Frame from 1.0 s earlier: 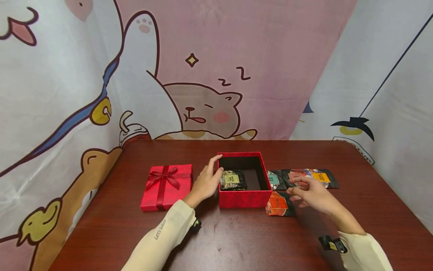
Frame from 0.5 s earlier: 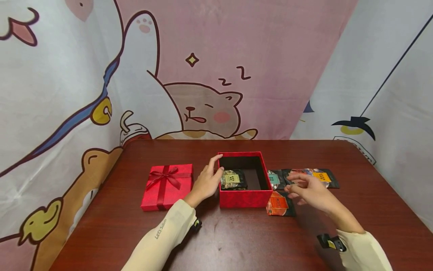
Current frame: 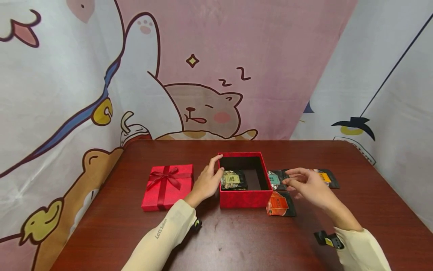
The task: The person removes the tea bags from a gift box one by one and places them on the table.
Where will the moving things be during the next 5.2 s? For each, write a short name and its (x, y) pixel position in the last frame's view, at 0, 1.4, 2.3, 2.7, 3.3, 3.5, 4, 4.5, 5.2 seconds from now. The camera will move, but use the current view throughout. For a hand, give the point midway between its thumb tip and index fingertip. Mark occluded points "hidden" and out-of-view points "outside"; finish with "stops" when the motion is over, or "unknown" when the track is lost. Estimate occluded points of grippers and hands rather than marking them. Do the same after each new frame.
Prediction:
right hand: (291, 177) (262, 163) (251, 167) (248, 168) (243, 170) stops

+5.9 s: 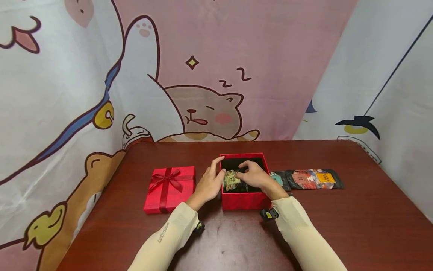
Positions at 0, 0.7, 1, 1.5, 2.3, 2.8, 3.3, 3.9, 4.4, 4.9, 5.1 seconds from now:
tea bag with pale yellow label: (233, 181) (232, 181) (232, 181) (232, 180) (234, 175) (235, 174) (238, 174) (245, 172) (248, 173) (253, 174) (254, 174)
right hand: (242, 171) (241, 175) (241, 179) (240, 176) (243, 171) (245, 170) (248, 169) (256, 169) (261, 170) (266, 170) (268, 170)

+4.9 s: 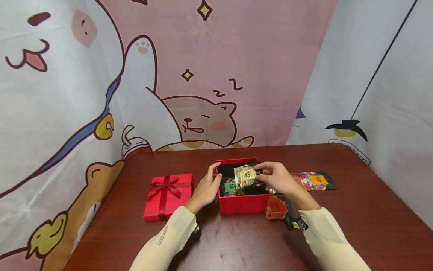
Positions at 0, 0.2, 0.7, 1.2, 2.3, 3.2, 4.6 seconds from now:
tea bag with pale yellow label: (247, 176) (249, 176) (254, 176) (260, 176) (270, 177) (281, 175) (295, 184)
right hand: (260, 173) (261, 172) (268, 172) (275, 173) (284, 173) (296, 172) (311, 181)

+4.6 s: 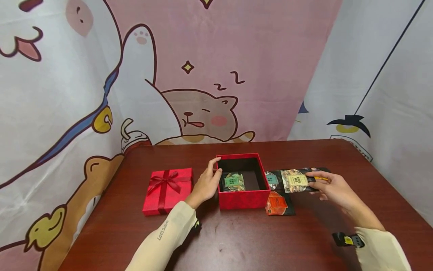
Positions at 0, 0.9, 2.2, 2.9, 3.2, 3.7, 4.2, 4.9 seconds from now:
tea bag with pale yellow label: (296, 181) (300, 186) (306, 197) (308, 199) (309, 198) (308, 198) (308, 200) (309, 202)
right hand: (313, 178) (317, 184) (325, 194) (328, 195) (331, 196) (335, 195) (333, 200) (332, 200)

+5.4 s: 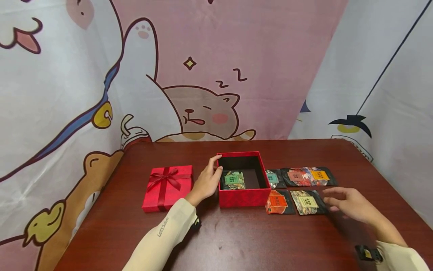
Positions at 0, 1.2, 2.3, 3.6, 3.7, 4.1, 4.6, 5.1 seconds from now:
right hand: (330, 195) (317, 182) (290, 167) (256, 167) (254, 167) (248, 167) (242, 166) (241, 169)

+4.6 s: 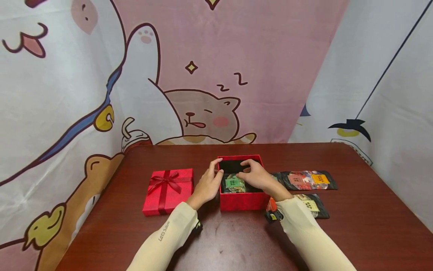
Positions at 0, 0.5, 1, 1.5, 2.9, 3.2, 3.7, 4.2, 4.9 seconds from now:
tea bag with green label: (233, 183) (233, 183) (234, 183) (233, 181) (233, 176) (233, 175) (236, 173) (239, 172) (246, 170)
right hand: (243, 169) (242, 172) (241, 172) (241, 171) (242, 171) (242, 170) (246, 168) (250, 168) (259, 166)

